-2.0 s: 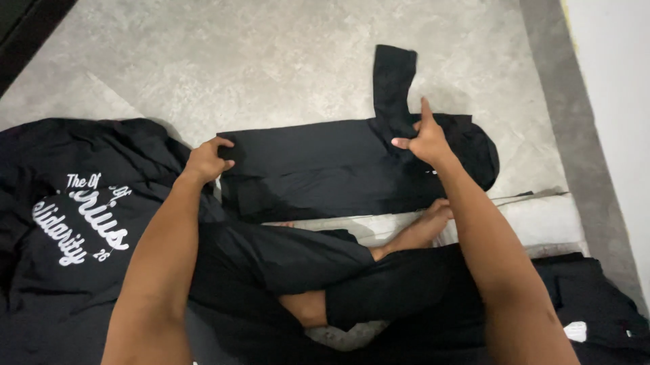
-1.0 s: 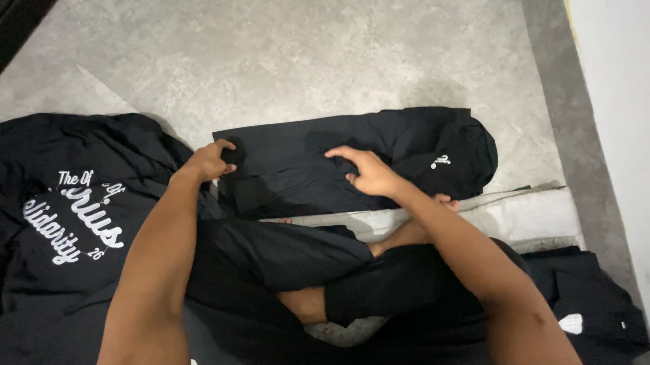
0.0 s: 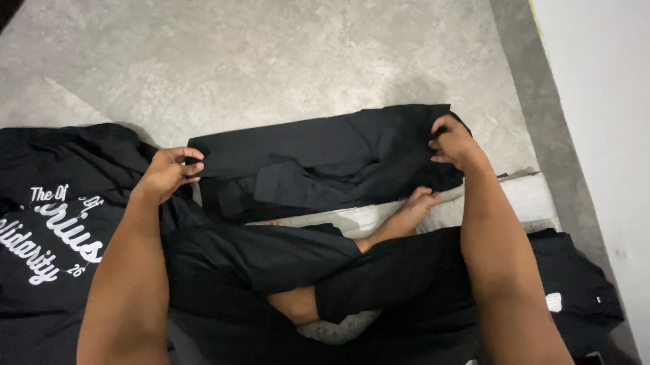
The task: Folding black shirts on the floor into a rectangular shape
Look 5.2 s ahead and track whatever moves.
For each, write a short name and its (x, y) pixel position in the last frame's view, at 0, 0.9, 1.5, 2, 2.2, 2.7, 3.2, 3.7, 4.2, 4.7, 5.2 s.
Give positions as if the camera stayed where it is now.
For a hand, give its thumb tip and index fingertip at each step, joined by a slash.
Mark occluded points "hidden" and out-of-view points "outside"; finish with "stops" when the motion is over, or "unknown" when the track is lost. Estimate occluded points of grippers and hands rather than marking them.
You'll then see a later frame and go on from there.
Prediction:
black buttoned shirt with small white logos: (330, 164) (325, 164) (331, 164) (335, 165) (337, 166) (345, 157) (358, 149) (358, 150) (348, 151) (333, 153) (331, 149)
left hand: (202, 167)/(202, 158) (207, 165)/(190, 137) (209, 160)/(197, 149) (259, 175)/(248, 136) (261, 175)/(243, 135) (262, 166)/(240, 129) (267, 171)/(258, 136) (271, 167)/(258, 139) (260, 164)/(247, 139) (244, 166)/(231, 141) (255, 147)/(254, 129)
right hand: (430, 143)/(433, 130) (438, 121)/(455, 111) (438, 127)/(438, 121) (353, 152)/(360, 125) (353, 154)/(364, 126) (358, 148)/(370, 112) (363, 155)/(383, 107) (357, 147)/(381, 108) (379, 116)/(382, 105) (394, 131)/(414, 109) (399, 126)/(402, 110)

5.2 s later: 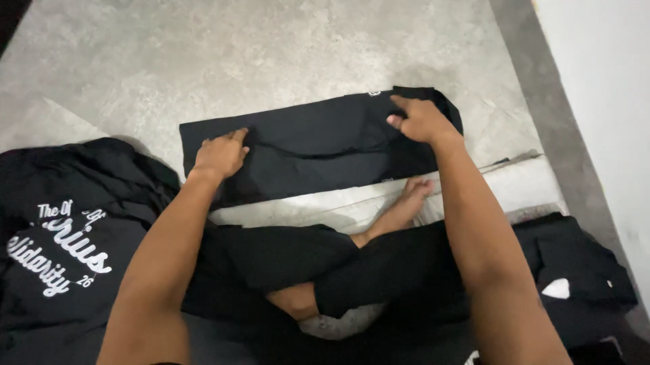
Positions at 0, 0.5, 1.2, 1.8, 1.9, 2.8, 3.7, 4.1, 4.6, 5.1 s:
black buttoned shirt with small white logos: (322, 145) (322, 146) (319, 146) (321, 147) (321, 147) (345, 134) (368, 125) stops
left hand: (246, 148)/(245, 130) (248, 158)/(249, 151) (204, 140)/(186, 123) (261, 154)/(239, 129) (261, 155)/(238, 130) (272, 149)/(254, 118) (263, 155)/(237, 161) (268, 160)/(242, 156) (269, 161)/(248, 146) (283, 157)/(269, 141)
right hand: (389, 116)/(391, 99) (403, 153)/(394, 134) (369, 136)/(376, 111) (358, 142)/(367, 113) (372, 135)/(382, 111) (369, 145)/(365, 110) (297, 151)/(294, 133) (288, 165)/(286, 148) (280, 169)/(278, 154) (281, 144)/(277, 150)

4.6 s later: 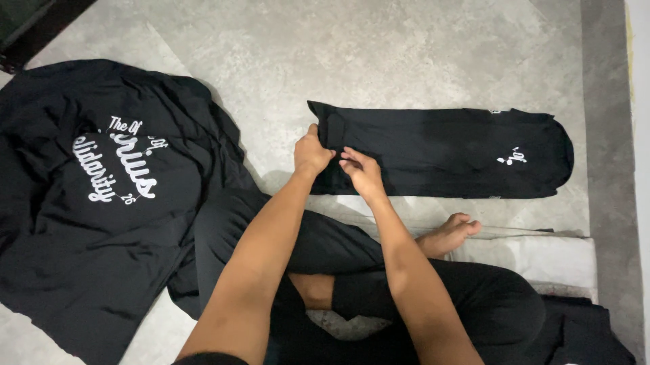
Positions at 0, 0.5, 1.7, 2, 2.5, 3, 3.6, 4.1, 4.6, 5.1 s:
left hand: (334, 152)/(318, 132) (353, 153)/(344, 134) (352, 151)/(349, 147) (353, 143)/(353, 135) (346, 138)/(347, 137) (332, 138)/(332, 138) (338, 148)/(338, 139) (337, 148)/(337, 140) (358, 184)/(354, 182) (363, 176)/(360, 173)
right hand: (340, 162)/(342, 149) (357, 140)/(345, 145) (373, 142)/(362, 136) (369, 147)/(371, 127) (373, 142)/(385, 126) (379, 140)/(383, 129) (373, 146)/(385, 131) (376, 142)/(387, 131) (368, 149)/(395, 125) (373, 146)/(394, 125)

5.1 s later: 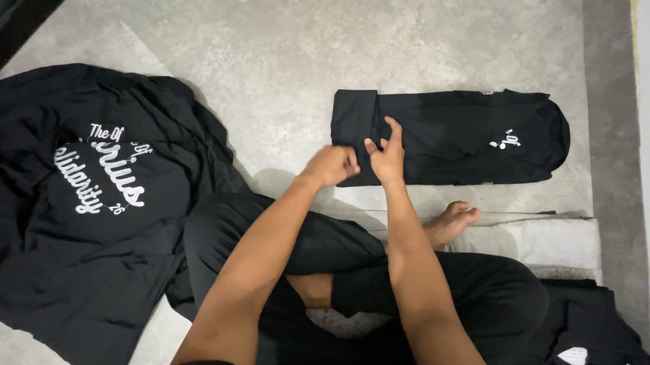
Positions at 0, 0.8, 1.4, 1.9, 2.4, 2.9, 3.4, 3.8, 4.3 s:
black buttoned shirt with small white logos: (449, 138) (449, 137) (449, 135) (436, 140) (433, 144) (436, 148) (436, 149) (437, 149) (412, 150)
left hand: (358, 171)/(355, 168) (352, 147)/(364, 129) (375, 131)/(359, 104) (376, 129)/(359, 105) (311, 109)/(311, 107) (328, 138)/(323, 135) (330, 141)/(319, 135) (333, 143)/(320, 136) (319, 132)/(310, 120)
right hand: (367, 138)/(387, 115) (353, 149)/(361, 127) (340, 170)/(351, 138) (318, 169)/(336, 139) (336, 156)/(353, 127) (363, 150)/(374, 135) (364, 148)/(376, 129) (356, 147)/(360, 136) (341, 143)/(334, 131)

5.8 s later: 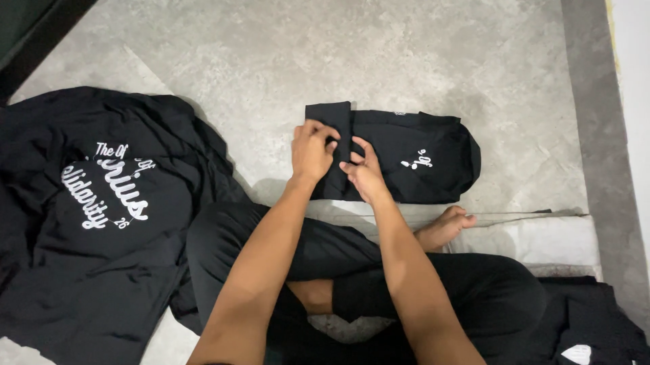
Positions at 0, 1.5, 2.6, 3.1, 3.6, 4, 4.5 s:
black buttoned shirt with small white logos: (391, 155) (389, 155) (398, 154) (392, 154) (386, 153) (387, 154) (405, 153)
left hand: (333, 144)/(336, 140) (316, 140)/(297, 134) (334, 151)/(316, 143) (328, 148)/(313, 143) (324, 147)/(309, 141) (318, 149)/(313, 141) (323, 143)/(311, 135)
right hand: (340, 166)/(352, 140) (342, 154)/(354, 140) (349, 177)/(376, 154) (352, 155)/(359, 145) (359, 150)/(363, 144) (347, 146)/(353, 144) (391, 148)/(399, 143)

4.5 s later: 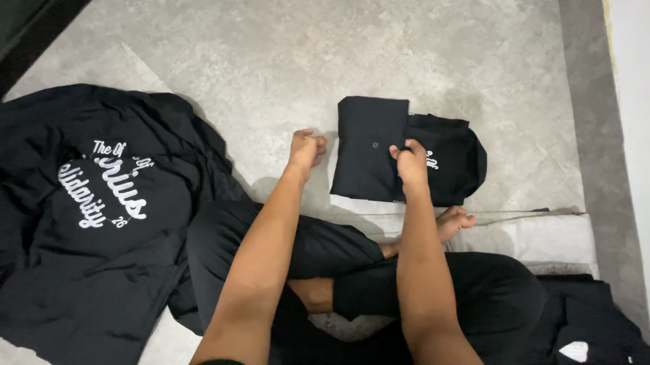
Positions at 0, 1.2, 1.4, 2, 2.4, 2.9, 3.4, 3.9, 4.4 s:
black buttoned shirt with small white logos: (406, 152) (376, 154) (373, 154) (363, 151) (355, 151) (356, 153) (357, 154) (384, 151) (356, 151)
left hand: (324, 142)/(313, 134) (324, 125)/(338, 138) (323, 121)/(337, 135) (323, 122)/(316, 143) (321, 134)/(301, 144) (352, 140)/(338, 115) (346, 139)/(337, 116) (373, 175)/(365, 138) (343, 174)/(332, 141)
right hand: (392, 147)/(400, 143) (381, 154)/(390, 148) (378, 154)/(382, 147) (404, 149)/(413, 144) (403, 148)/(422, 131) (341, 171)/(357, 141) (337, 172)/(355, 141) (373, 162)/(385, 138) (365, 177)/(383, 149)

